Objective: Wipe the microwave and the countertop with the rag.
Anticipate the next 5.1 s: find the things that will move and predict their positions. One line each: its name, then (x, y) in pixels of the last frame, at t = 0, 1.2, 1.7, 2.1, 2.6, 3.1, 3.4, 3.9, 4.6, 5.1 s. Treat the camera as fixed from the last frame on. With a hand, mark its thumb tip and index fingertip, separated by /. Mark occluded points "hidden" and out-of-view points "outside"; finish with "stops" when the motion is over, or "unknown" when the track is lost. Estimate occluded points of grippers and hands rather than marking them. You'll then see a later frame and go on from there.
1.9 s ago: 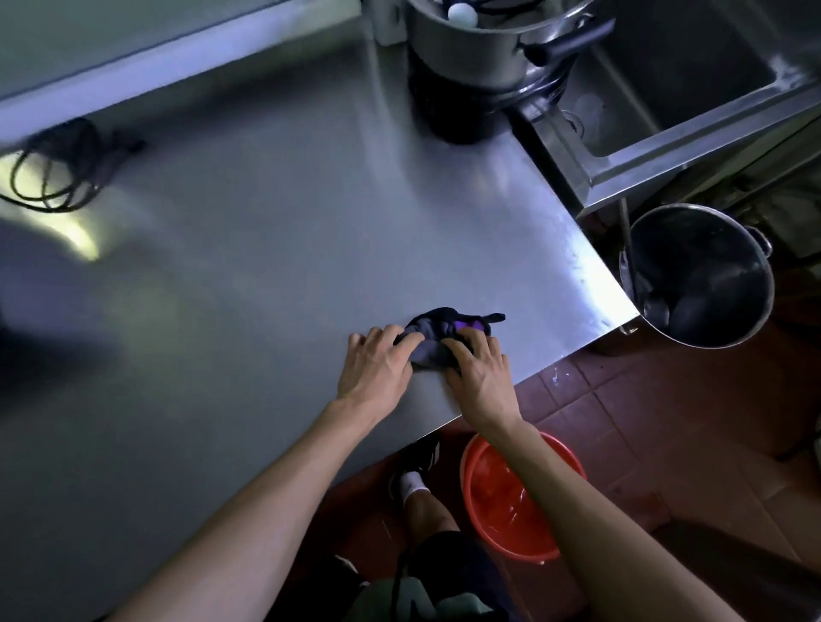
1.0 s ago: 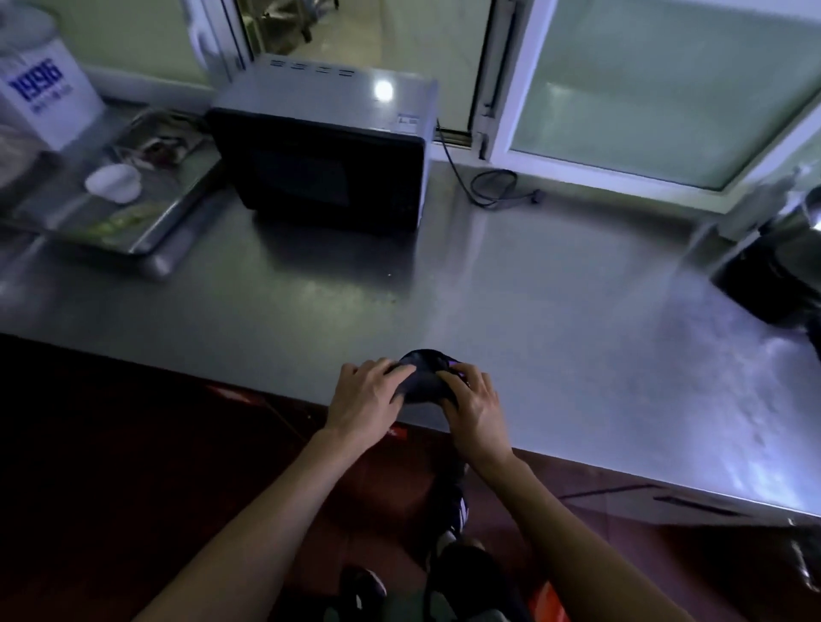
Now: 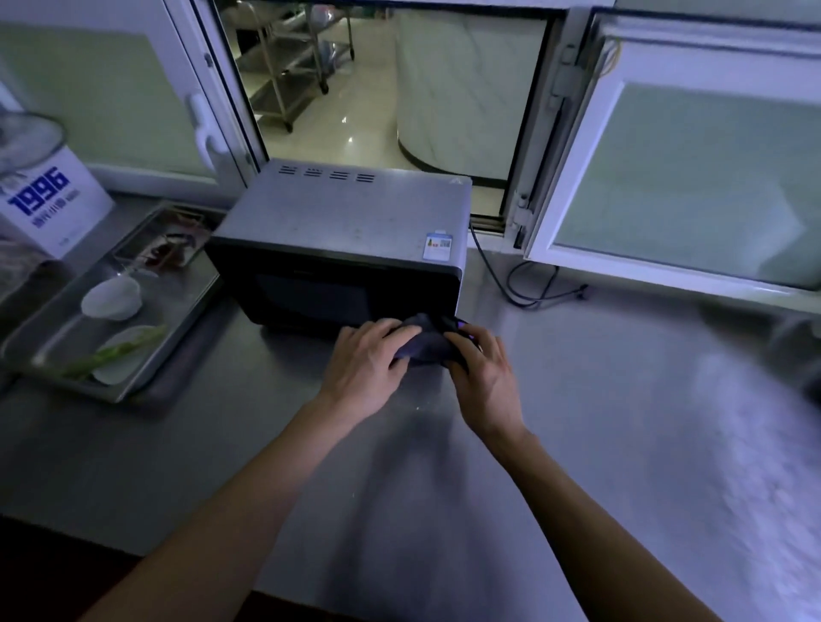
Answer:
dark gray and purple rag: (432, 339) (401, 239) (395, 242) (377, 228) (289, 208) (307, 214) (381, 229) (423, 218) (312, 195) (253, 209)
left hand: (401, 357)/(412, 326) (356, 251)/(371, 226) (328, 241)/(336, 221) (286, 233)/(291, 217) (211, 228)/(217, 218) (240, 233)/(244, 227) (311, 243)/(317, 234) (342, 222)/(348, 216) (227, 210)/(236, 204) (176, 226)/(189, 215)
right hand: (454, 362)/(453, 336) (396, 245)/(407, 238) (353, 241)/(387, 226) (332, 237)/(367, 214) (242, 221)/(280, 196) (264, 226)/(301, 203) (340, 238)/(377, 218) (383, 224)/(416, 207) (267, 205)/(304, 184) (208, 226)/(247, 202)

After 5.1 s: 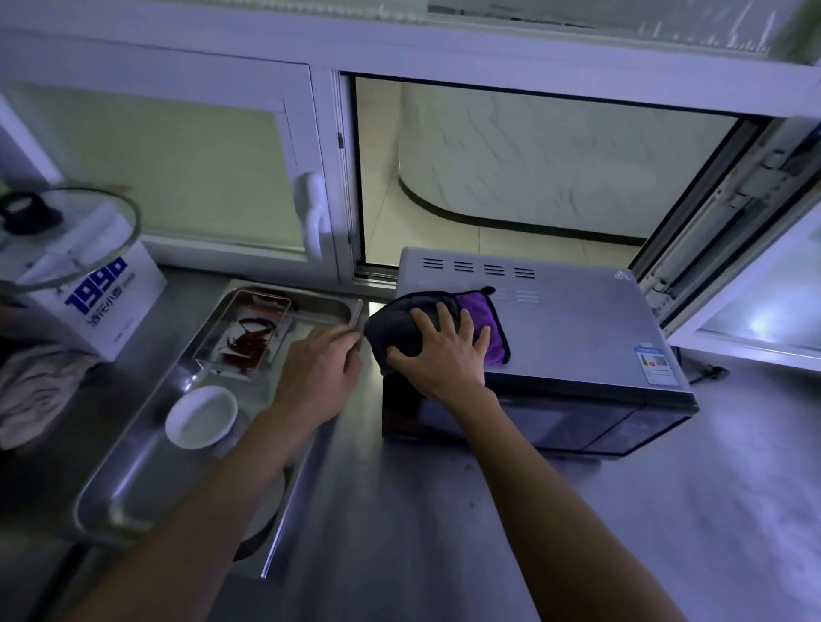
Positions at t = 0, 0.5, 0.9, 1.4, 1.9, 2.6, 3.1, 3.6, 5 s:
dark gray and purple rag: (434, 323) (535, 359) (608, 362) (623, 324) (602, 280) (525, 278) (442, 268) (486, 299) (640, 409)
left hand: (351, 353)/(356, 333) (443, 375)/(447, 354) (529, 376)/(527, 347) (552, 322)/(544, 306) (535, 290)/(529, 290) (440, 300)/(435, 288) (388, 305)/(388, 296) (415, 322)/(412, 324) (541, 426)/(548, 391)
right hand: (389, 349)/(414, 309) (495, 383)/(518, 345) (568, 375)/(590, 345) (589, 334)/(606, 306) (573, 289)/(588, 267) (488, 288)/(507, 264) (403, 281)/(425, 256) (453, 318)/(470, 287) (591, 428)/(650, 395)

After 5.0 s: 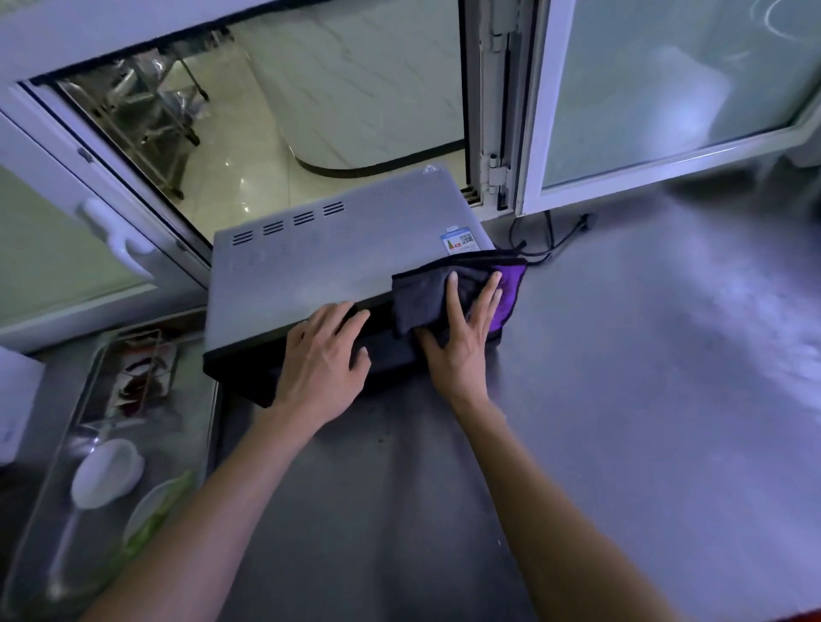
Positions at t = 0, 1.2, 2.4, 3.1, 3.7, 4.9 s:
dark gray and purple rag: (455, 292) (289, 382) (485, 315) (344, 363) (278, 396) (340, 473)
left hand: (360, 350)/(359, 315) (242, 367)/(254, 338) (441, 304)/(444, 277) (279, 365)/(288, 333) (211, 405)/(222, 378) (292, 505)/(293, 489)
right hand: (422, 330)/(457, 276) (237, 380)/(303, 365) (454, 311)/(497, 303) (309, 359)/(359, 353) (258, 409)/(295, 384) (332, 505)/(344, 474)

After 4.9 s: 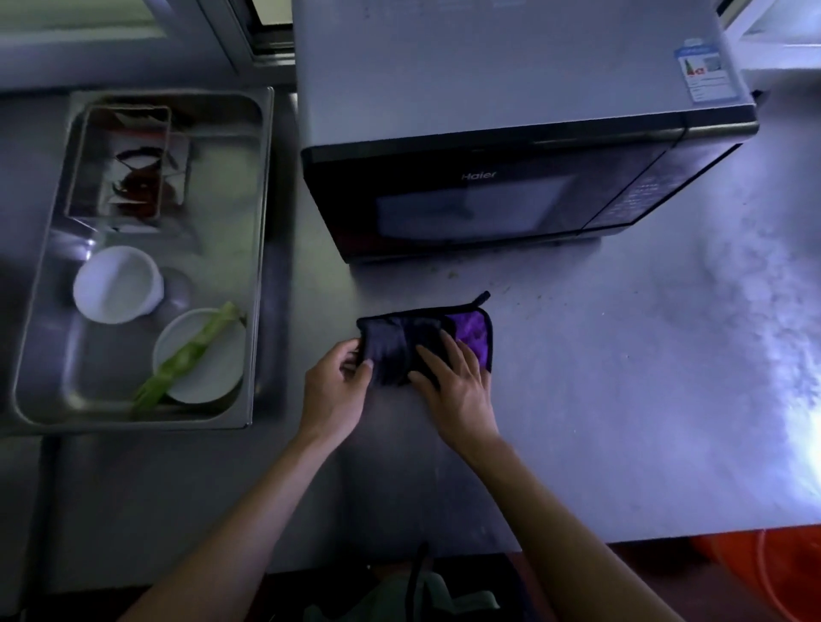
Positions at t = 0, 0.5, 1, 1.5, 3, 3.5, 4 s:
dark gray and purple rag: (423, 340) (418, 338) (402, 285) (439, 281) (560, 327) (405, 331) (365, 288)
left hand: (367, 362)/(367, 347) (397, 386)/(395, 344) (379, 318)/(380, 278) (422, 324)/(416, 271) (531, 371)/(546, 326) (382, 376)/(382, 333) (341, 321)/(344, 283)
right hand: (415, 371)/(424, 341) (421, 387)/(429, 344) (406, 314)/(406, 280) (446, 301)/(445, 270) (564, 363)/(566, 327) (413, 365)/(412, 329) (372, 316)/(373, 283)

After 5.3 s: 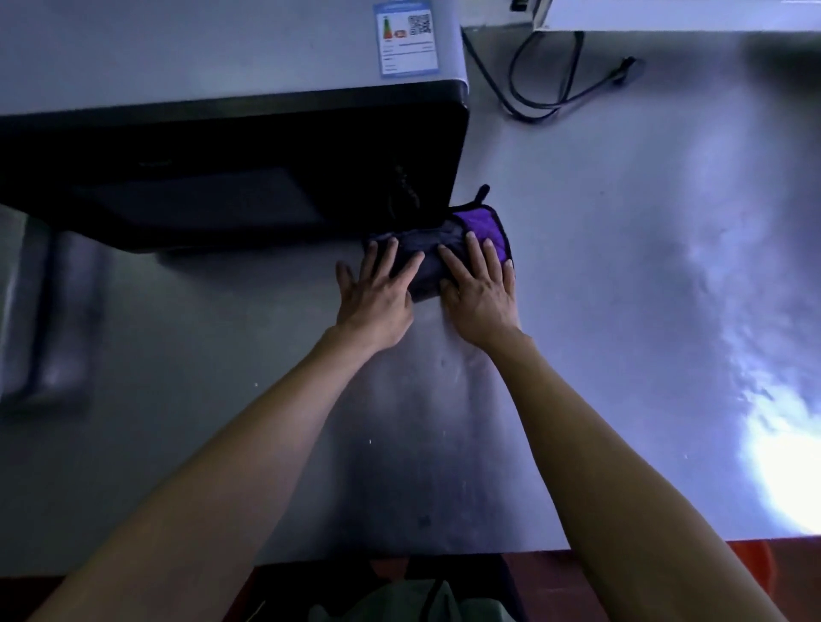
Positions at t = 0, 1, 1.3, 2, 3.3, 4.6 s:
dark gray and purple rag: (439, 250) (342, 370) (350, 441) (368, 568) (284, 416) (550, 569)
left hand: (403, 294)/(415, 250) (303, 432)/(306, 394) (301, 516)/(313, 479) outside (238, 478)/(245, 446) outside
right hand: (446, 281)/(447, 246) (338, 432)/(335, 396) (346, 526)/(340, 488) outside (280, 485)/(269, 440) outside

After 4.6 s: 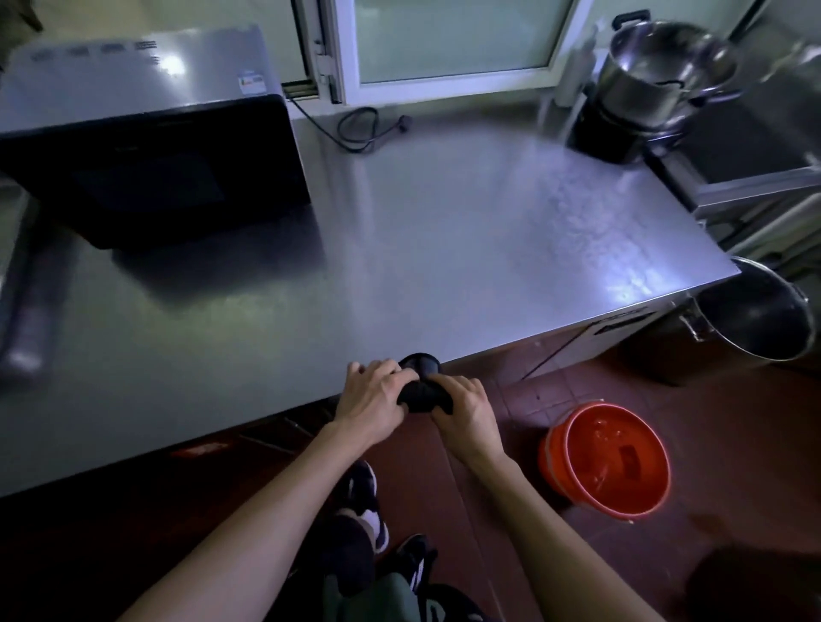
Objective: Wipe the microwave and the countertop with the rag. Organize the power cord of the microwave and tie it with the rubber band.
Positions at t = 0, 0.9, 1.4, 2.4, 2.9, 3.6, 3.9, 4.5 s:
dark gray and purple rag: (422, 382) (470, 279) (539, 276) (650, 262) (665, 266) (665, 266) (665, 266) hidden
left hand: (402, 404)/(414, 378) (451, 272)/(462, 259) (536, 263)/(543, 253) (664, 255)/(663, 245) (610, 226)/(604, 221) (422, 187)/(420, 182) (396, 175)/(393, 172) (367, 145)/(363, 142)
right hand: (438, 410)/(433, 376) (486, 282)/(477, 260) (567, 278)/(559, 255) (694, 262)/(681, 243) (624, 226)/(620, 217) (464, 187)/(458, 179) (434, 175)/(427, 169) (389, 144)/(380, 136)

